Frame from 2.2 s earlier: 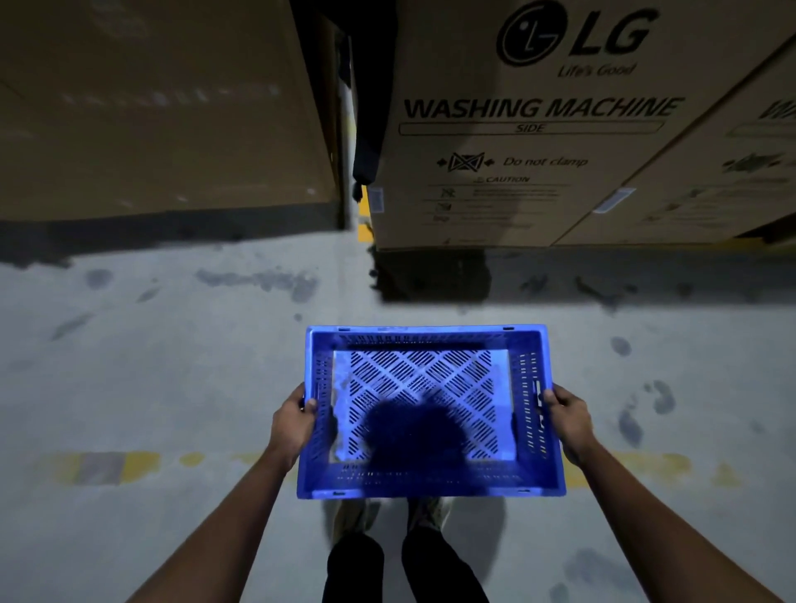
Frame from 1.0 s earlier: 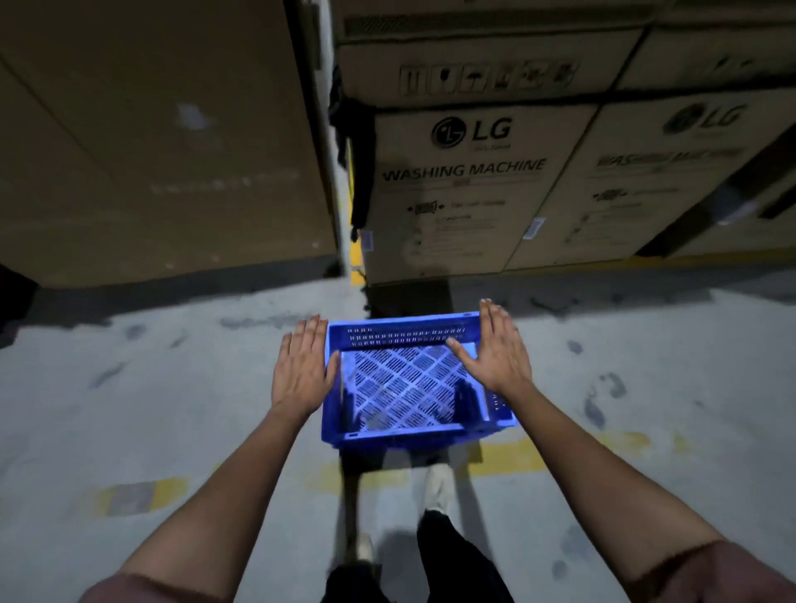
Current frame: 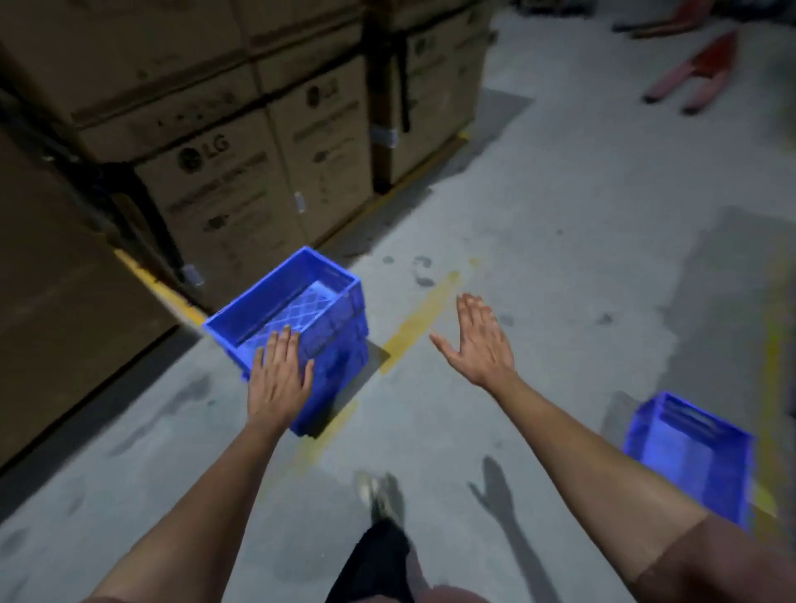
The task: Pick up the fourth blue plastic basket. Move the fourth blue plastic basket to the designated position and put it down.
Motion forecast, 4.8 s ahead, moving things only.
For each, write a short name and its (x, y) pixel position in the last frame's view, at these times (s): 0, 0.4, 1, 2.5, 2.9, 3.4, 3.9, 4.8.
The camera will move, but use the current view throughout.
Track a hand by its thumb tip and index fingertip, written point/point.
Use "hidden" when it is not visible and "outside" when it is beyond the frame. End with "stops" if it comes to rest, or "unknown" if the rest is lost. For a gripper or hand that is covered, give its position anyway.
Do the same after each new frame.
blue plastic basket with solid bottom: (692, 458) (692, 458) (692, 458) (692, 458) (692, 458) (692, 458) (691, 464) (686, 482)
left hand: (310, 364)/(293, 340) (462, 401)/(458, 362) (547, 553)/(556, 501) (703, 462)/(687, 434) (735, 462)/(705, 438) (726, 467)/(693, 470) (687, 455)/(684, 465) (665, 480)/(669, 491)
right hand: (435, 334)/(465, 300) (613, 457)/(679, 435) outside outside outside outside (764, 375)/(770, 400) (731, 391)/(740, 404)

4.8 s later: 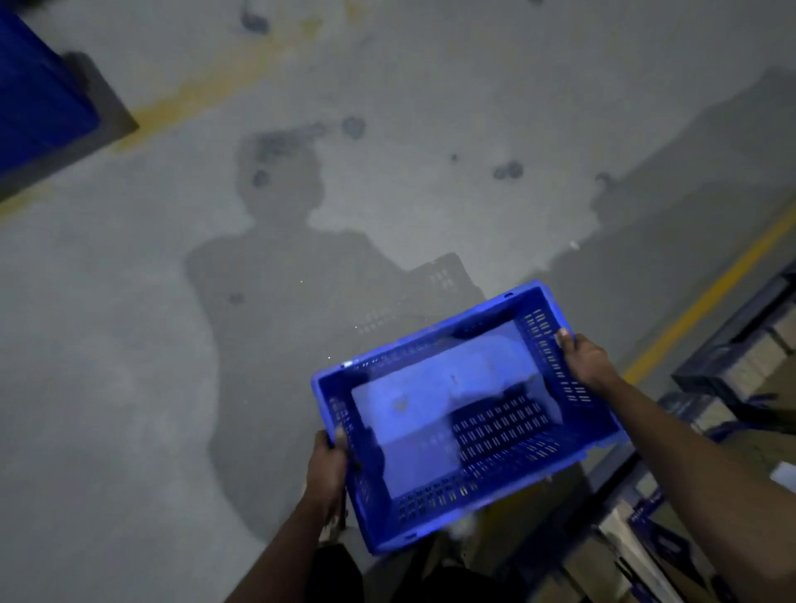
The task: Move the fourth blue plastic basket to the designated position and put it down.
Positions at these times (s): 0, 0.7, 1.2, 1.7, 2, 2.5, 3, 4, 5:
blue plastic basket with solid bottom: (463, 416) (468, 310) (56, 394) outside outside outside outside outside outside

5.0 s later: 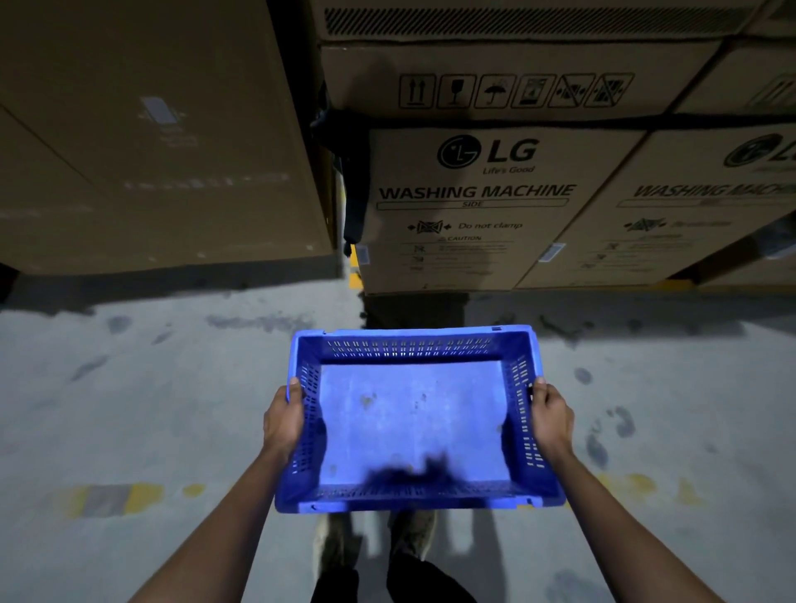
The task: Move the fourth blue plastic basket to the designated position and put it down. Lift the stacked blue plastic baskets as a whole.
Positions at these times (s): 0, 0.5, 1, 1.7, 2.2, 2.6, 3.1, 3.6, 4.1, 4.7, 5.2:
blue plastic basket with lattice bottom: (405, 377) (405, 377) (405, 377) (405, 377) (405, 377) (405, 377) (405, 377) (405, 377) (405, 377) (408, 439) (397, 440)
blue plastic basket with solid bottom: (417, 420) (422, 408) (411, 415) (418, 426) (415, 421) (417, 420) (413, 443) (413, 443) (413, 443) (416, 458) (396, 462)
left hand: (292, 378)/(303, 396) (300, 371)/(309, 389) (289, 375)/(298, 394) (293, 381)/(302, 401) (289, 382)/(300, 404) (303, 420)/(285, 406) (281, 538)/(266, 498) outside (295, 601)/(276, 570) (319, 509)/(306, 483) (293, 505)/(284, 487)
right hand: (543, 380)/(529, 400) (543, 364)/(532, 381) (535, 373)/(520, 388) (542, 383)/(533, 397) (540, 379)/(530, 395) (523, 403)/(550, 397) (515, 553)/(569, 511) outside (479, 593)/(519, 550) (478, 496)/(510, 478) (469, 504)/(495, 475)

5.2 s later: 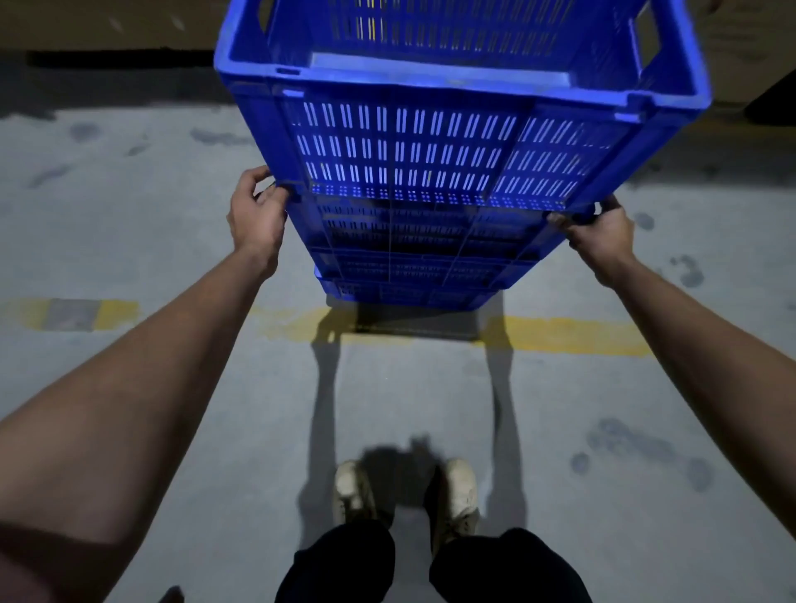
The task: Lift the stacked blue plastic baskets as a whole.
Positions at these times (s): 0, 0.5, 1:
blue plastic basket with solid bottom: (454, 85) (446, 87) (449, 68)

